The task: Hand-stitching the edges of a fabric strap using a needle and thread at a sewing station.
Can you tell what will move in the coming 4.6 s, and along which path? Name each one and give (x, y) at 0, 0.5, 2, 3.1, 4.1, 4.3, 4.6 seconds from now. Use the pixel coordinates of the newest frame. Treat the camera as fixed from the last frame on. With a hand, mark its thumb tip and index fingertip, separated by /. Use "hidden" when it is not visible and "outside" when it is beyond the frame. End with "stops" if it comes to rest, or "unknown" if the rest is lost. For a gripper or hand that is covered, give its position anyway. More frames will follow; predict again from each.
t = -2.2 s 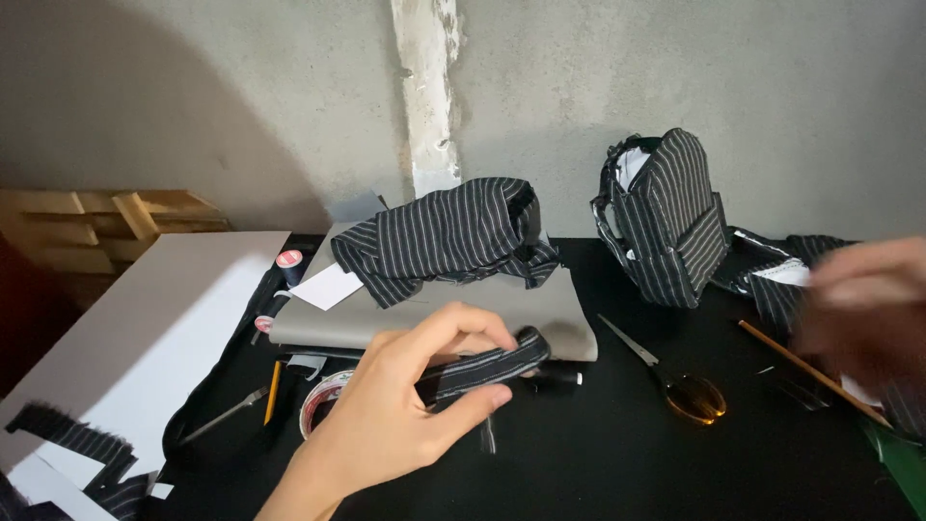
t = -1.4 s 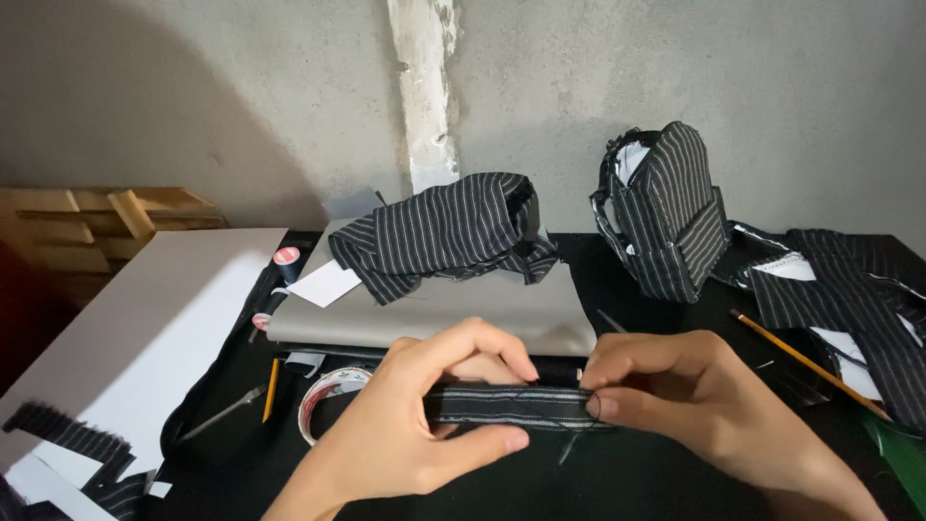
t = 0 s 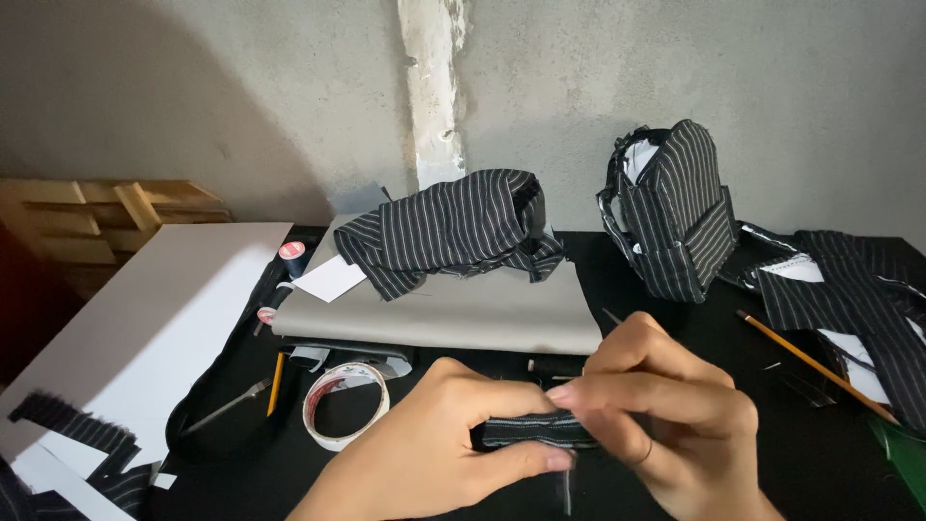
black pinstriped fabric strap: (538, 430) (556, 430) (547, 455) (517, 423) (555, 334) (550, 331) (565, 327)
left hand: (575, 454)/(577, 438) (574, 465)/(601, 428) (552, 494)/(576, 469) (489, 445)/(542, 441) (524, 364)/(521, 408) (512, 358)/(493, 408) (516, 362)/(489, 426)
right hand: (587, 404)/(555, 400) (624, 363)/(601, 370) (599, 470)/(626, 468) (575, 454)/(535, 405) (592, 346)/(595, 285) (592, 350)/(573, 316) (605, 310)/(614, 305)

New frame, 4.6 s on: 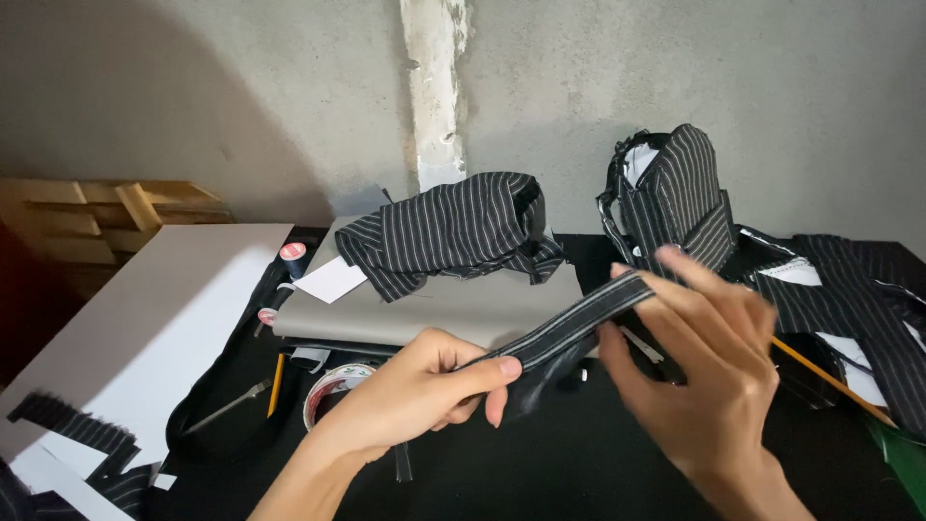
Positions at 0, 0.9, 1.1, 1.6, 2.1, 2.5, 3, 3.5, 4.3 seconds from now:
black pinstriped fabric strap: (567, 329) (526, 337) (533, 335) (530, 388) (559, 438) (567, 446) (561, 428) (568, 442) (554, 464)
sewing needle with black thread: hidden hidden hidden hidden hidden hidden hidden (426, 515) (501, 499)
left hand: (519, 363)/(492, 427) (478, 310)/(479, 342) (473, 334)/(471, 318) (505, 392)/(529, 341) (522, 420)/(537, 365) (536, 428)/(546, 376) (527, 420)/(536, 370) (518, 430)/(541, 396) (502, 458)/(540, 449)
right hand: (607, 312)/(616, 307) (688, 314)/(679, 320) (703, 319)/(692, 322) (559, 401)/(524, 338) (568, 421)/(559, 437) (574, 402)/(544, 443) (587, 389)/(579, 405) (598, 351)/(595, 377) (602, 419)/(571, 393)

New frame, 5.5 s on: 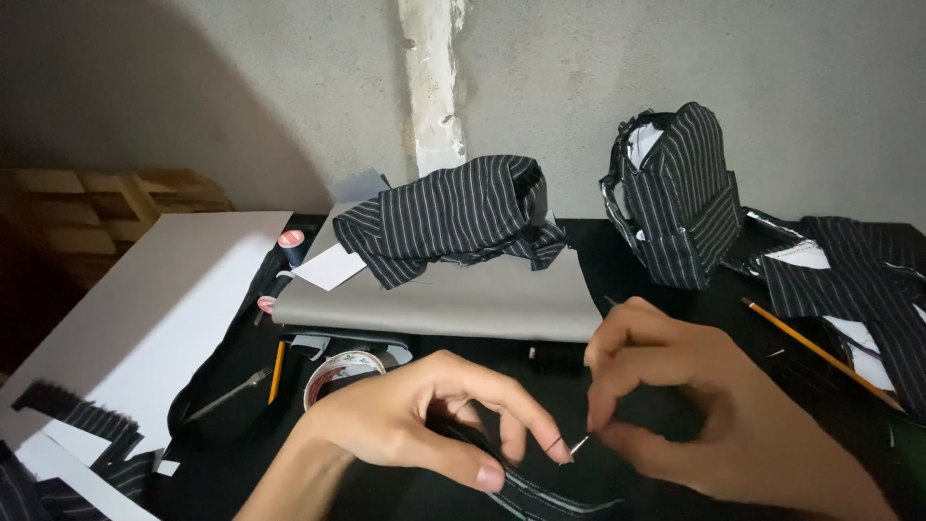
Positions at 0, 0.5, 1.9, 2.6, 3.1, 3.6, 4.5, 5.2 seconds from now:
black pinstriped fabric strap: (532, 498) (535, 488) (530, 462) (508, 388) (576, 445) (561, 421) (570, 396) (563, 408)
sewing needle with black thread: (580, 444) (547, 426) (582, 453) (454, 297) (383, 254) (317, 200) (494, 314) (443, 275)
left hand: (506, 481)/(557, 449) (505, 471)/(549, 431) (502, 458)/(559, 377) (462, 324)/(469, 299) (382, 261)/(416, 254) (299, 168)/(341, 206) (530, 408)/(546, 318) (534, 421)/(473, 225)
right hand: (591, 438)/(594, 442) (555, 459)/(550, 464) (560, 391)/(570, 403) (532, 373)/(532, 387) (560, 396)/(560, 414) (551, 386)/(540, 389) (597, 380)/(571, 358) (601, 402)/(575, 407)

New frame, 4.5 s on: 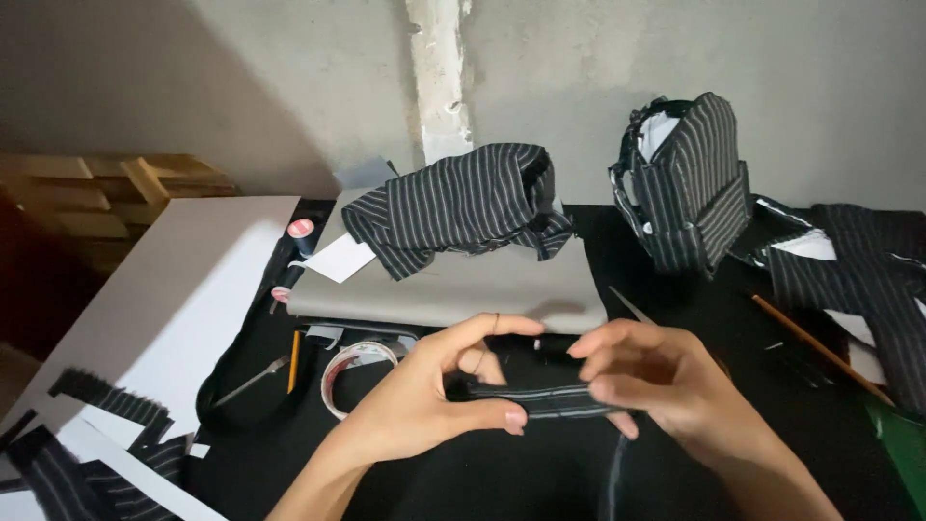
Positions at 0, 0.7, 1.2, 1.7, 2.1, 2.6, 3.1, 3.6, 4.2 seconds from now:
black pinstriped fabric strap: (564, 401) (557, 414) (554, 422) (553, 426) (540, 435) (520, 434) (510, 408) (501, 400) (523, 422)
sewing needle with black thread: (496, 326) (448, 296) (409, 359) (356, 445) (364, 441) (370, 451) (390, 433) (387, 430) (433, 404)
left hand: (527, 416)/(544, 329) (530, 434)/(477, 244) (512, 389)/(480, 290) (503, 423)/(523, 394) (497, 396)/(502, 409) (476, 413)/(481, 446) (472, 425)/(479, 430) (473, 409)/(474, 422) (529, 404)/(530, 387)
right hand: (591, 385)/(567, 362) (593, 403)/(569, 406) (601, 401)/(592, 432) (597, 465)/(596, 459) (566, 463)/(597, 476) (560, 444)/(564, 442) (581, 401)/(573, 408) (550, 432)/(518, 404) (566, 407)/(554, 441)

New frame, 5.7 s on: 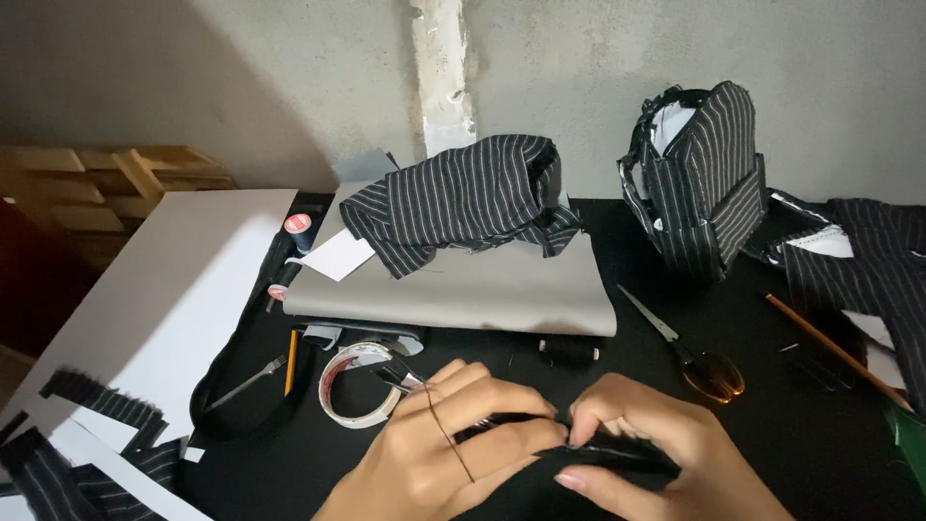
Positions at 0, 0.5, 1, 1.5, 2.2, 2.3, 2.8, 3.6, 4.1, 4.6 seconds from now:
black pinstriped fabric strap: (586, 449) (569, 442) (597, 426) (598, 404) (559, 426) (556, 436) (557, 396) (524, 379) (512, 404) (579, 428)
sewing needle with black thread: (449, 437) (447, 417) (476, 388) (477, 384) hidden hidden hidden (544, 442) (498, 358) hidden
left hand: (547, 435)/(562, 435) (559, 430)/(556, 414) (550, 423)/(547, 450) (515, 392)/(541, 451) (490, 399)/(476, 414) (492, 400)/(476, 402) (500, 415)/(504, 406) (522, 421)/(513, 331) (534, 417)/(558, 324) (423, 309)/(465, 329)
right hand: (563, 472)/(579, 462) (595, 457)/(627, 449) (594, 389)/(609, 386) (627, 334)/(615, 360) (542, 470)/(546, 420) (538, 472)/(542, 427) (560, 415)/(557, 391) (552, 471)/(534, 439) (549, 441)/(526, 368) (591, 430)/(567, 413)

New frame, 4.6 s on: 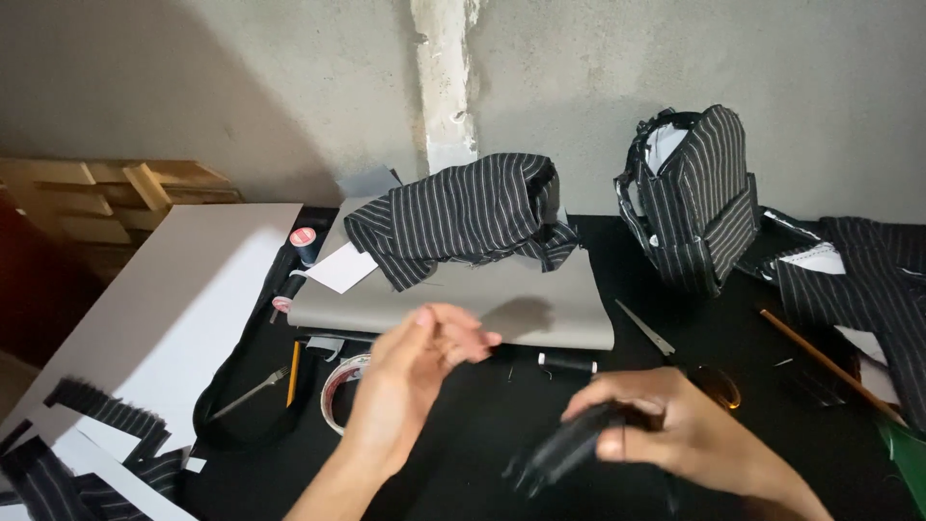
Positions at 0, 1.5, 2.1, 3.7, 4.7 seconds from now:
black pinstriped fabric strap: (579, 434) (600, 426) (596, 434) stops
left hand: (429, 316)/(469, 335) (295, 283)/(329, 302) (549, 427)/(556, 451) (547, 448)/(562, 453) (551, 467)/(565, 450)
right hand: (591, 436)/(568, 420) (615, 426)/(588, 388) (562, 389)/(546, 403) unknown

